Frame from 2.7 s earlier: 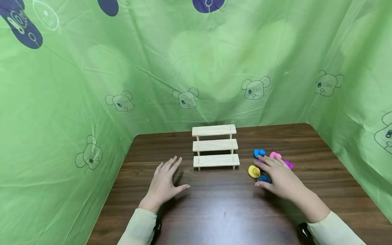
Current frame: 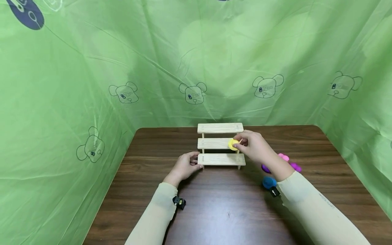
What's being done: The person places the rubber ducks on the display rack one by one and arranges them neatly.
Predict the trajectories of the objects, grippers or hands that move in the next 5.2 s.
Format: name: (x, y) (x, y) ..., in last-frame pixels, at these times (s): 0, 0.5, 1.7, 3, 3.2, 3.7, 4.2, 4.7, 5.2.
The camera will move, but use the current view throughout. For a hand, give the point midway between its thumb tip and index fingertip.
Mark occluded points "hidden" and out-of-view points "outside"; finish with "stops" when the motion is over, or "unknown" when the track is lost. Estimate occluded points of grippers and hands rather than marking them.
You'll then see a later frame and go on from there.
yellow rubber duck: (233, 144) (223, 134) (205, 126) stops
right hand: (233, 144) (222, 132) (204, 123) (219, 124) (227, 126) (251, 134) (277, 146) (284, 156) (285, 158)

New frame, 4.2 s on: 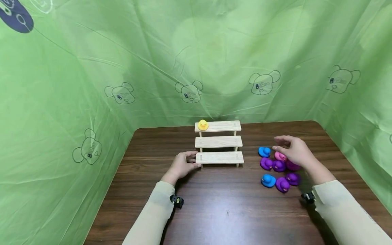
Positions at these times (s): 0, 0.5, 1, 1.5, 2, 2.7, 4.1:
pink rubber duck: (280, 156) (280, 155) (281, 155) (281, 155) (279, 147) (259, 131) (221, 122)
right hand: (274, 143) (282, 153) (283, 155) (282, 154) (281, 145) (261, 129) (221, 119)

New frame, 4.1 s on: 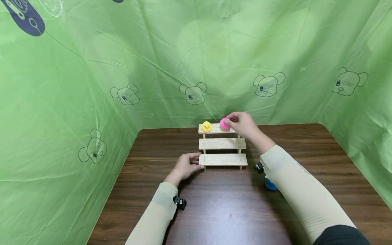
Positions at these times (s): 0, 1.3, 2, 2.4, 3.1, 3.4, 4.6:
right hand: (225, 121) (220, 124) (226, 123) (237, 126) (267, 137) (280, 146) (300, 167)

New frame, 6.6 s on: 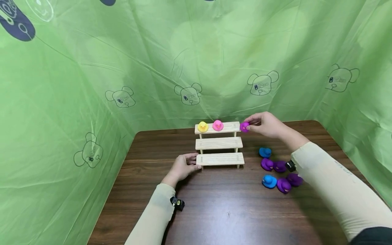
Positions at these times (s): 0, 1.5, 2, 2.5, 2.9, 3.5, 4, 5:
magenta-purple rubber duck: (245, 127) (234, 125) stops
blue rubber duck: (265, 152) (265, 152) (265, 152) (265, 152) (265, 152) (265, 152) (261, 148) (244, 139)
right hand: (247, 125) (239, 122) (254, 131) (264, 146) (266, 151) (266, 152) (262, 147) (245, 138)

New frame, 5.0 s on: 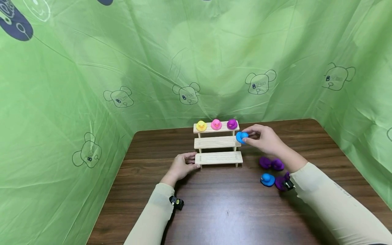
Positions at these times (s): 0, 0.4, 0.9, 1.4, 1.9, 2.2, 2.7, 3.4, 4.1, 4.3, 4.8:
blue rubber duck: (242, 137) (228, 139) (215, 140) (206, 142) stops
right hand: (243, 137) (229, 138) (215, 140) (204, 142) (200, 142) (201, 142) (205, 141) (242, 141) (271, 157) (275, 161) (279, 165)

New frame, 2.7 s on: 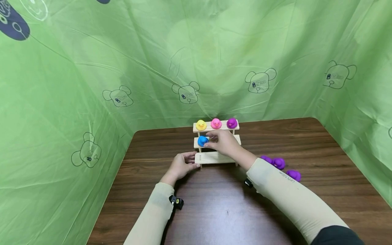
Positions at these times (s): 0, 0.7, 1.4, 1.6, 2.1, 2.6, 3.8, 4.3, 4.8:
purple rubber duck: (279, 163) (279, 163) (279, 163) (279, 163) (279, 164) (279, 161) (236, 143) (221, 142) (217, 141)
right hand: (205, 141) (242, 140) (271, 157) (276, 161) (279, 164) (279, 161) (236, 143) (221, 141) (216, 140)

